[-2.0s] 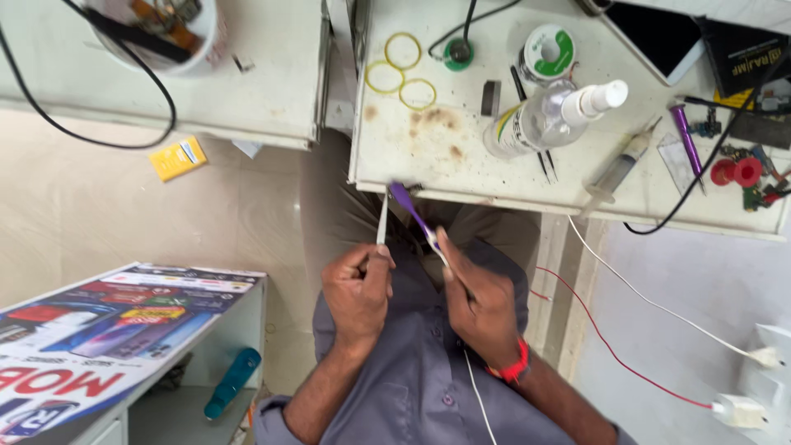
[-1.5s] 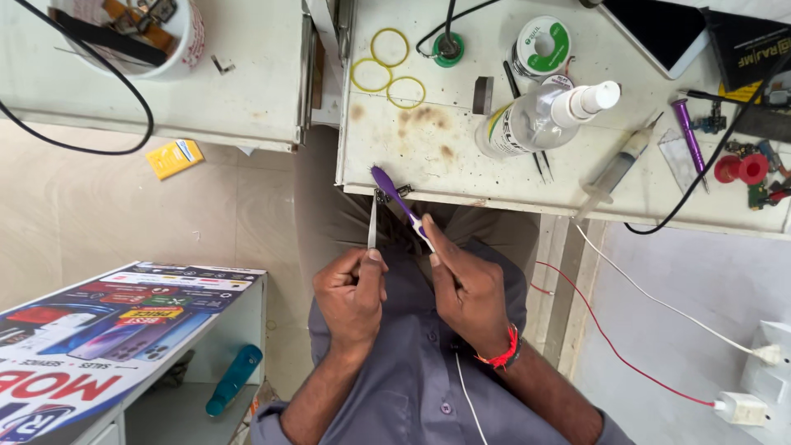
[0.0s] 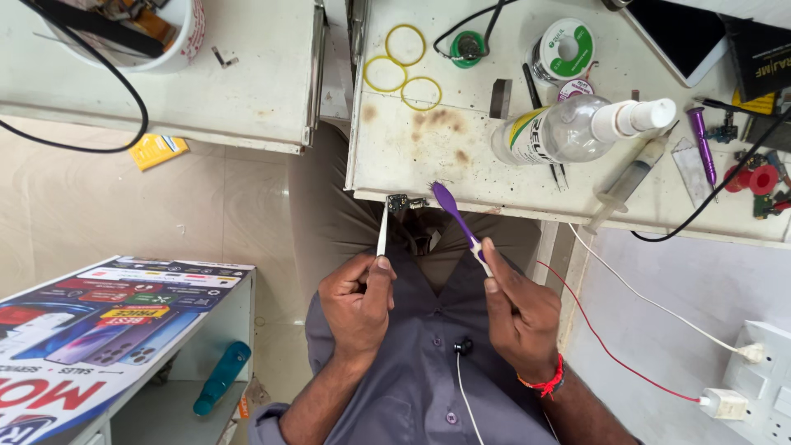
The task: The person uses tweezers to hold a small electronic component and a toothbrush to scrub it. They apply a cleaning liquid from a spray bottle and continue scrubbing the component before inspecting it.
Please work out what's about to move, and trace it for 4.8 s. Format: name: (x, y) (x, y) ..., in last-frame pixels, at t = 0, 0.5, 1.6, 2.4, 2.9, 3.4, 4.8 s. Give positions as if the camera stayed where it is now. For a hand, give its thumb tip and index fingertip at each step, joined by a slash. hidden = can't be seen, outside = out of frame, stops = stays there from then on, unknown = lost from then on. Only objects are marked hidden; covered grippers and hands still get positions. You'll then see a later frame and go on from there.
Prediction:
purple and white toothbrush: (476, 247) (437, 246) (495, 273) (441, 248) (475, 265) (475, 245) (434, 246)
right hand: (483, 274)/(482, 237) (464, 279)/(463, 242) (488, 296)/(489, 257) (462, 279)/(458, 242) (482, 291)/(482, 253) (482, 275)/(482, 239) (457, 282)/(458, 249)

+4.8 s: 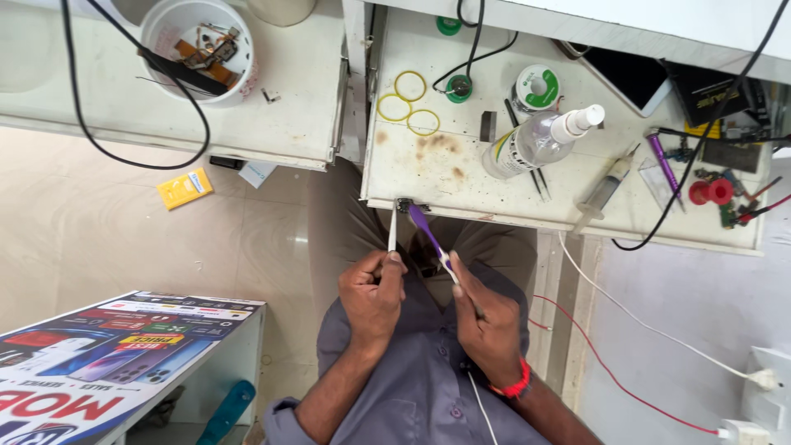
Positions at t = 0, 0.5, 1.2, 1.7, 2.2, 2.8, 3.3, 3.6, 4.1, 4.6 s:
purple and white toothbrush: (442, 256) (455, 247) (472, 267) (453, 254) (461, 257) (490, 243) (505, 252) (510, 249) stops
silver tweezers: (392, 242) (394, 240) (395, 238) (393, 237) (396, 239) (395, 238) (388, 198) (417, 204) (400, 170) (400, 136)
small black circuit board: (408, 206) (410, 205) (413, 206) (409, 204) (412, 207) (413, 206) (405, 160) (448, 158) stops
left hand: (393, 256)/(404, 273) (395, 253)/(405, 272) (397, 250)/(407, 268) (396, 252)/(406, 270) (399, 253)/(409, 271) (398, 253)/(410, 271) (389, 214)/(386, 220) (404, 216)/(400, 196) (386, 184)/(383, 163) (383, 139)/(381, 136)
right hand: (464, 288)/(464, 257) (477, 279)/(478, 250) (482, 288)/(481, 257) (475, 282)/(478, 252) (485, 282)/(487, 252) (500, 276)/(505, 242) (512, 284)/(518, 254) (517, 277)/(524, 249) stops

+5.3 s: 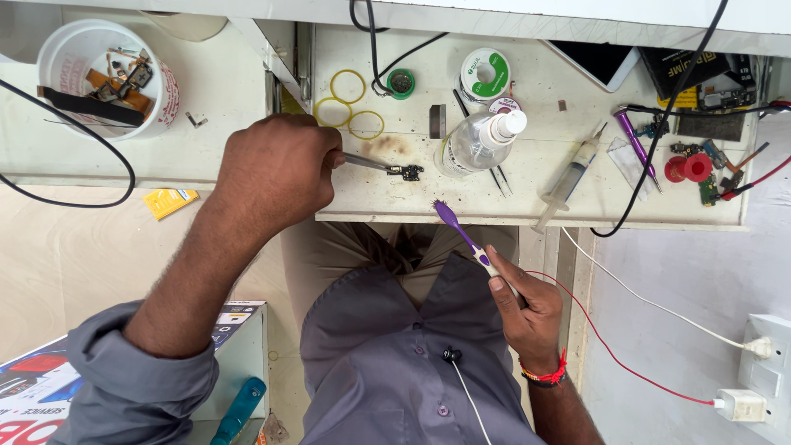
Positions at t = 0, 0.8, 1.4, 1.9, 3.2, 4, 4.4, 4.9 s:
purple and white toothbrush: (478, 253) (461, 243) (436, 247) (446, 241) (439, 199) (450, 210) (450, 207) (431, 207)
silver tweezers: (350, 158) (348, 231) (358, 231) (357, 227) (315, 193) (342, 145) (352, 141) (362, 150)
small black circuit board: (405, 172) (382, 193) (385, 202) (385, 203) (378, 153) (384, 154) (390, 152) (396, 155)
left hand: (330, 161)/(326, 160) (346, 252)/(340, 235) (353, 254)/(353, 229) (355, 249)/(352, 228) (329, 194)/(313, 181) (365, 148)/(355, 139) (368, 142)/(363, 139) (372, 147)/(368, 141)
right hand: (491, 280)/(494, 250) (474, 275)/(475, 243) (447, 269)/(442, 237) (461, 267)/(460, 234) (454, 232)/(455, 196) (463, 242)/(462, 206) (462, 238)/(461, 203) (445, 230)/(438, 193)

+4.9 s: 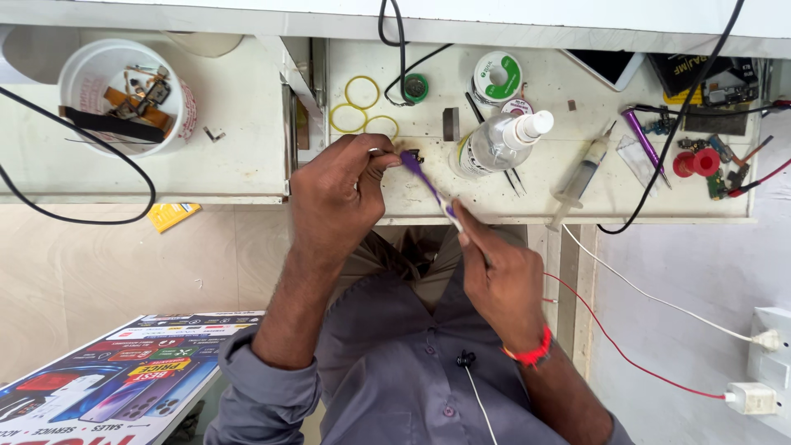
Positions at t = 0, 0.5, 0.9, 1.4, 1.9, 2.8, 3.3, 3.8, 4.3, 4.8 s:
purple and white toothbrush: (446, 206) (450, 217) (467, 207) (469, 212) (473, 210) (466, 214) (465, 218) (475, 209) (472, 216) (461, 220)
silver tweezers: (377, 151) (376, 148) (380, 155) (385, 144) (395, 144) (391, 148) (372, 168) (359, 179) (367, 173) (379, 168)
small black circuit board: (413, 156) (413, 163) (416, 160) (417, 159) (416, 160) (412, 174) (412, 175) (399, 174) (398, 172) (404, 173)
left hand: (387, 148)/(384, 142) (382, 148)/(382, 142) (394, 156)/(385, 148) (398, 147)/(392, 136) (390, 149)/(400, 144) (379, 153)/(393, 143) (384, 168)/(381, 157) (376, 178)/(372, 165) (382, 173)/(375, 163) (386, 167)/(389, 164)
right hand: (460, 230)/(453, 192) (468, 241)/(461, 203) (483, 239)/(481, 204) (488, 244)/(484, 210) (487, 240)/(484, 206) (482, 240)/(476, 203) (488, 246)/(482, 211) (491, 237)/(487, 204) (492, 244)/(487, 213) (482, 248)/(476, 217)

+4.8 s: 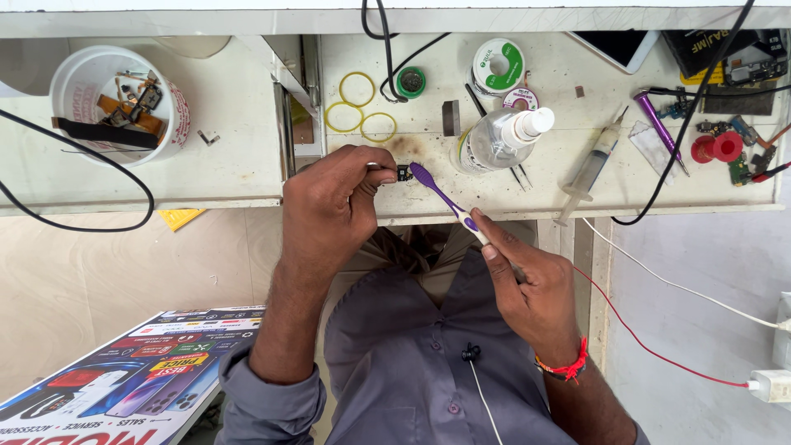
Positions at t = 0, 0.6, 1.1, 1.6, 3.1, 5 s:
purple and white toothbrush: (465, 218) (441, 209) (446, 234) (531, 244) (547, 163) (547, 163)
silver tweezers: (376, 168) (377, 160) (379, 169) (371, 181) (364, 159) (360, 166)
small black circuit board: (402, 173) (403, 175) (404, 177) (395, 190) (384, 179) (383, 184)
clear spray bottle: (499, 141) (499, 141) (499, 141) (499, 141) (453, 200) outside
left hand: (383, 167)/(386, 163) (378, 166)/(389, 159) (378, 170)/(387, 164) (368, 180)/(374, 174) (366, 162)/(372, 159) (365, 164)/(366, 162)
right hand: (486, 247)/(479, 214) (469, 242)/(460, 208) (482, 255)/(468, 220) (555, 282)/(558, 241) (425, 215)/(418, 146) outside

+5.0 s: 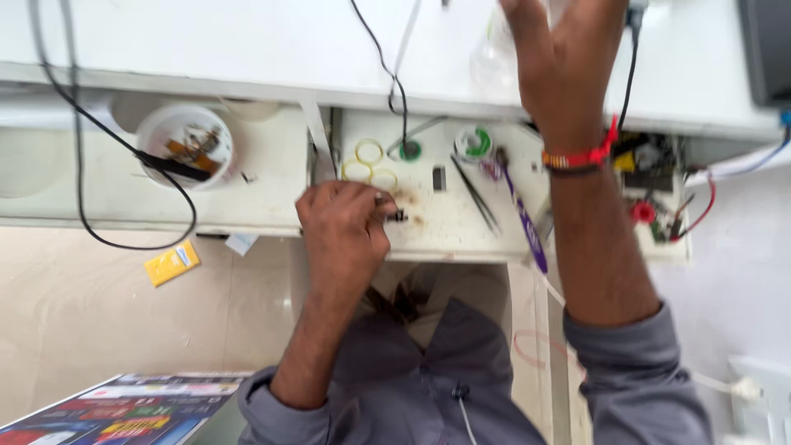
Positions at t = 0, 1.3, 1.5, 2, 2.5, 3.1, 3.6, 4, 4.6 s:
purple and white toothbrush: (520, 208) (531, 205) (532, 219) (562, 213) (433, 253) (436, 243) (439, 246) (433, 259) (491, 243)
silver tweezers: (379, 201) (386, 203) (384, 202) (385, 200) (381, 202) (383, 204) (385, 204) (385, 206) (378, 242)
left hand: (383, 200)/(385, 199) (390, 204)/(392, 204) (389, 202)/(393, 203) (389, 202)/(391, 203) (395, 200)/(391, 202) (393, 202)/(391, 205) (393, 202)/(390, 204) (390, 205)/(389, 203) (383, 228)/(387, 226)
right hand: (518, 10)/outside (549, 222)/(550, 213) (540, 242)/(549, 227) (572, 246)/(574, 230) (453, 271)/(440, 244) (455, 267)/(442, 244) (455, 266)/(444, 242) (453, 272)/(438, 245) (501, 262)/(503, 242)

